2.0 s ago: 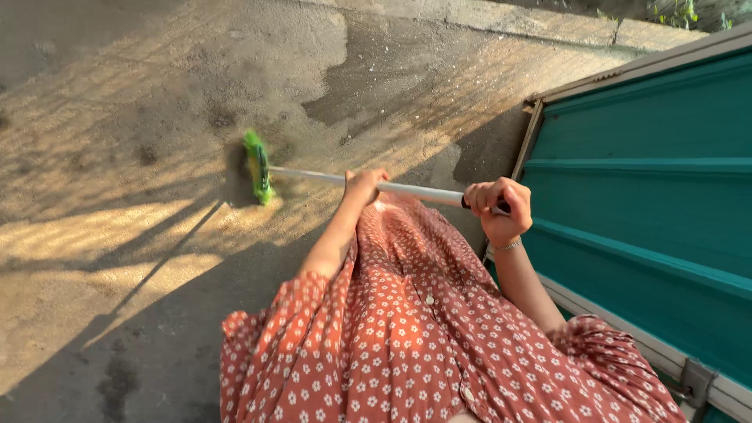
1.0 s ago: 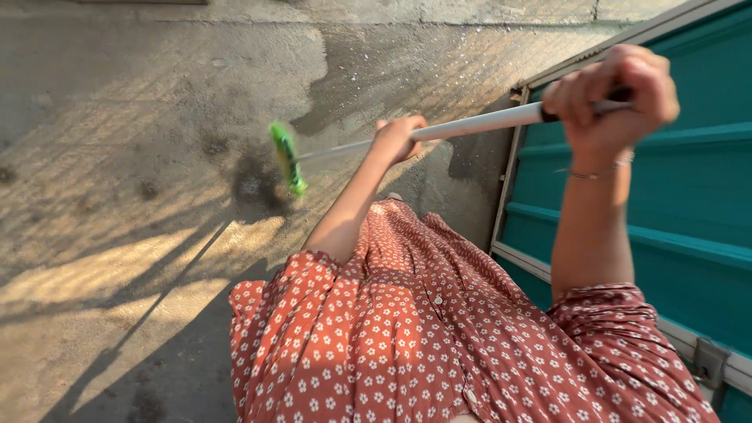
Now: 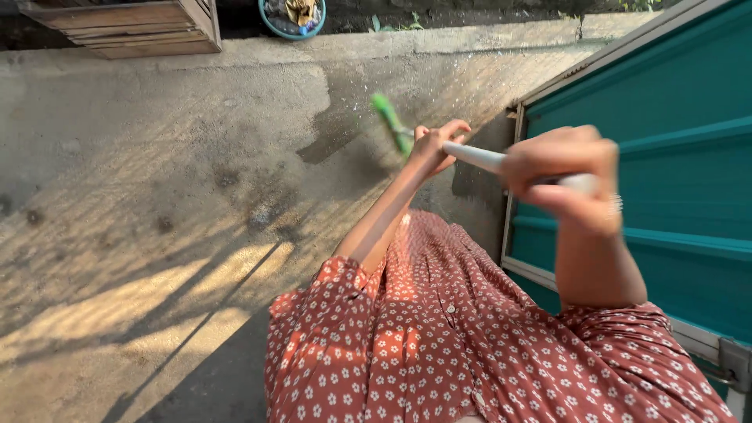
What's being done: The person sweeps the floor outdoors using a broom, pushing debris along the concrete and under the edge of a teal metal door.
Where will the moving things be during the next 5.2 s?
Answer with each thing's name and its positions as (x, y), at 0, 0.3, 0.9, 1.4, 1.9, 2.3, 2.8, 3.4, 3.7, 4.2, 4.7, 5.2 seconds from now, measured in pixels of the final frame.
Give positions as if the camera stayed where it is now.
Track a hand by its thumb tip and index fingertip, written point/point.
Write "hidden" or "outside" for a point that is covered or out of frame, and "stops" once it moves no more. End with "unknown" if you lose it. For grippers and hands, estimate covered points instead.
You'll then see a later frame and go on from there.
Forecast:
green broom with white handle: (421, 137) (368, 178) (339, 204) (422, 139) (301, 146) (290, 135) (291, 128) (367, 76) (293, 109) (335, 99) (364, 69) (292, 132)
left hand: (459, 144)/(463, 136) (419, 160)/(423, 154) (379, 180)/(382, 183) (443, 137)/(447, 133) (363, 139)/(370, 132) (310, 135)/(320, 128) (331, 135)/(343, 125) (408, 107)/(420, 93) (341, 123)/(349, 113) (377, 119)/(387, 114) (418, 101)/(429, 87) (339, 140)/(346, 135)
right hand: (538, 200)/(523, 190) (608, 101)/(570, 92) (470, 161)/(461, 175) (454, 208)/(457, 210) (478, 89)/(458, 118) (357, 107)/(353, 124) (387, 100)/(379, 116) (509, 81)/(493, 107) (423, 79)/(406, 98) (433, 73)/(424, 98) (511, 81)/(486, 93) (400, 93)/(393, 113)

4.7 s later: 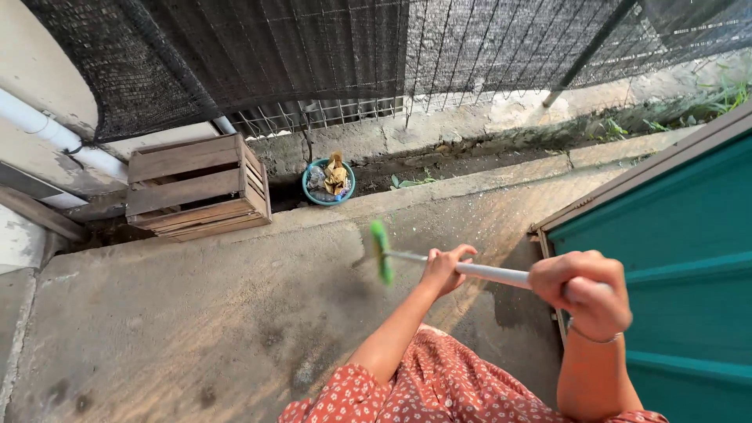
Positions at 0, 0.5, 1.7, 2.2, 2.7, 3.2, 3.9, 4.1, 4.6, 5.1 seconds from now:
green broom with white handle: (423, 260) (359, 310) (365, 298) (435, 272) (394, 295) (405, 287) (384, 292) (374, 299) (444, 273) (343, 262)
left hand: (464, 266)/(471, 254) (394, 304)/(400, 299) (403, 302)/(409, 293) (457, 279)/(463, 274) (435, 295)/(442, 279) (439, 289)/(448, 279) (419, 298)/(427, 287) (403, 308)/(413, 299) (463, 277)/(473, 271) (388, 260)/(395, 252)
right hand: (570, 287)/(550, 292) (459, 276)/(454, 291) (481, 270)/(474, 284) (464, 308)/(468, 313) (553, 274)/(536, 291) (509, 286)/(507, 303) (526, 292)/(512, 302) (490, 299)/(484, 310) (480, 317)/(478, 315) (468, 219)/(455, 229)

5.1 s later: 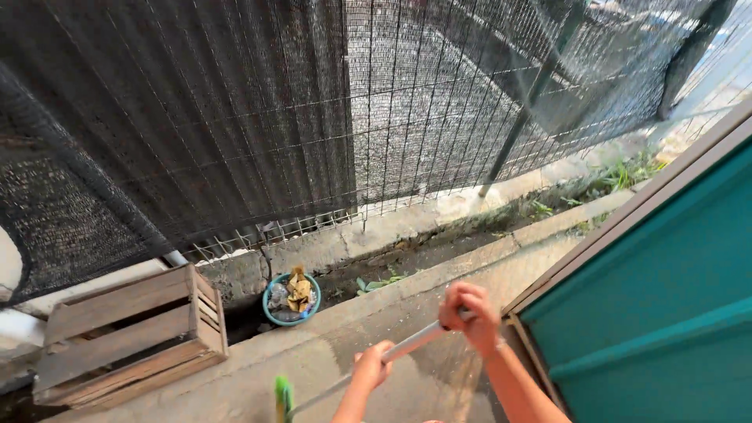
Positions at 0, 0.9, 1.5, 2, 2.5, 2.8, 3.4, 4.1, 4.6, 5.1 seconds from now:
green broom with white handle: (347, 378) (379, 331) (341, 360) (426, 306) (356, 358) (368, 354) (389, 320) (385, 324) (374, 302) (298, 359)
left hand: (389, 363)/(394, 351) (402, 346)/(411, 339) (372, 367)/(382, 348) (436, 318)/(441, 311) (392, 363)/(401, 345) (398, 365)/(410, 349) (421, 335)/(427, 323) (413, 340)/(418, 326) (417, 314)/(421, 303) (336, 348)/(340, 348)
right hand: (464, 298)/(454, 311) (390, 368)/(395, 377) (428, 320)/(425, 335) (430, 324)/(425, 330) (453, 307)/(447, 321) (450, 313)/(446, 329) (473, 293)/(469, 311) (422, 302)/(426, 318) (470, 257)/(462, 274) (376, 276)/(376, 293)

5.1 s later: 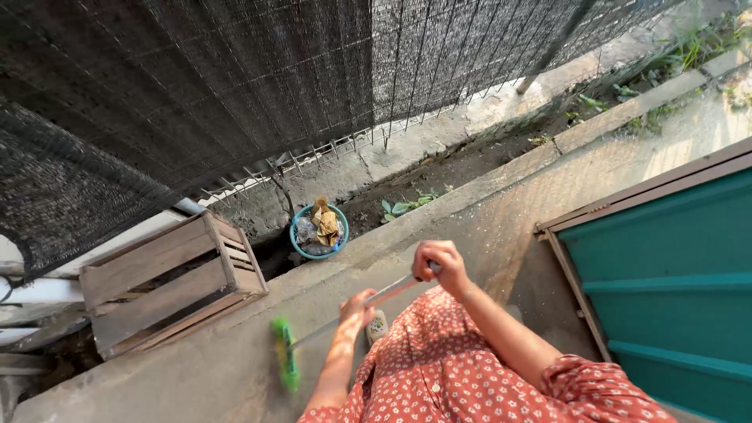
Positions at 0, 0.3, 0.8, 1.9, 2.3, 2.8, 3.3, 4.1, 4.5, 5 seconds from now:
green broom with white handle: (338, 320) (390, 271) (422, 240) (450, 261) (472, 239) (545, 301) outside (583, 375) outside (594, 367)
left hand: (373, 294)/(378, 292) (423, 269)/(434, 262) (452, 252)/(465, 243) (461, 262)/(472, 252) (462, 252)/(475, 241) (532, 330)/(548, 329) outside (557, 415)/(573, 411) outside (560, 397)/(572, 397)
right hand: (430, 248)/(429, 267) (479, 249)/(479, 268) (593, 199)/(579, 226) (590, 218)/(576, 237) (533, 260)/(522, 263) outside outside outside outside outside

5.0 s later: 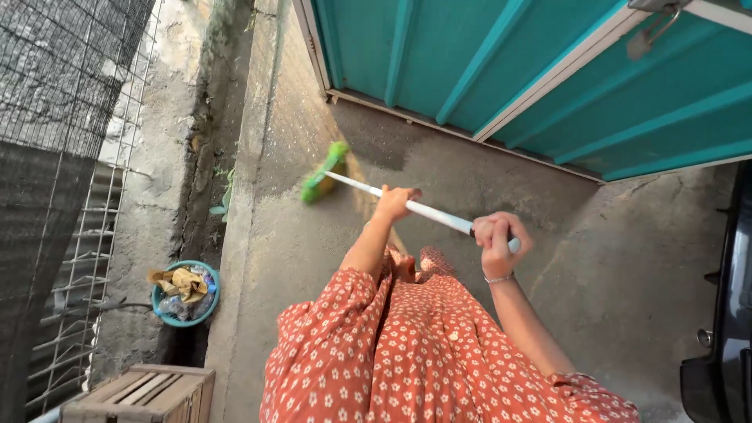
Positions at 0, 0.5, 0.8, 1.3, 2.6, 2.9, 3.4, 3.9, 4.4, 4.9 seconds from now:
green broom with white handle: (372, 190) (462, 213) (408, 191) (469, 175) (490, 160) (444, 136) (506, 148) (426, 134) (441, 131) (438, 139)
left hand: (415, 209)/(421, 198) (506, 227)/(522, 214) (454, 202)/(460, 194) (520, 187)/(534, 174) (529, 163)/(534, 150) (487, 146)/(489, 140) (542, 159)/(556, 145) (470, 144)/(473, 134) (476, 138)/(484, 122) (485, 147)/(489, 133)
right hand: (505, 218)/(494, 223) (594, 217)/(581, 225) (510, 210)/(500, 214) (746, 158)/(713, 175) (649, 111)/(637, 115) (621, 131)/(612, 132) (690, 85)/(680, 88) (600, 126)/(594, 127) (577, 112)/(568, 115) (640, 96)/(628, 103)

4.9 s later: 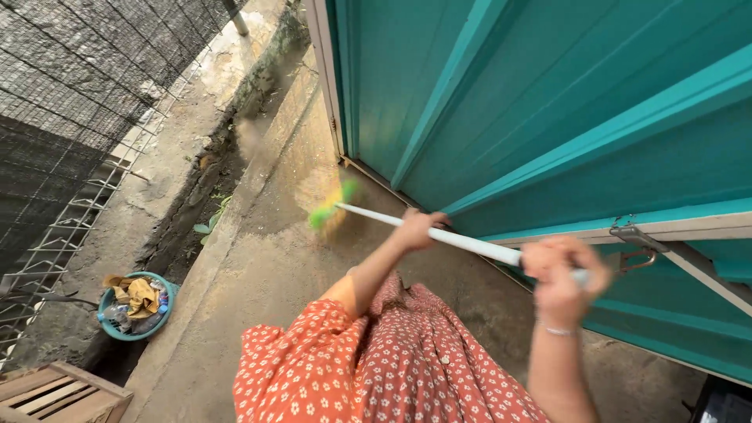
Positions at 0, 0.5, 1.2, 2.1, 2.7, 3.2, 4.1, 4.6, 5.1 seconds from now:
green broom with white handle: (389, 220) (367, 199) (397, 225) (334, 261) (246, 276) (226, 376) (206, 406) (233, 370) (196, 297)
left hand: (436, 237)/(443, 225) (400, 220)/(409, 210) (441, 237)/(451, 224) (389, 246)/(399, 229) (323, 248)/(326, 225) (282, 311)/(279, 295) (195, 323)/(153, 325) (275, 310)/(257, 296) (248, 239)/(239, 229)
right hand: (552, 245)/(542, 249) (456, 236)/(449, 236) (516, 233)/(508, 233) (410, 215)/(401, 217) (296, 287)/(286, 275) (207, 285)/(217, 297) (205, 341)/(185, 316) (192, 288)/(207, 292) (155, 289)/(192, 288)

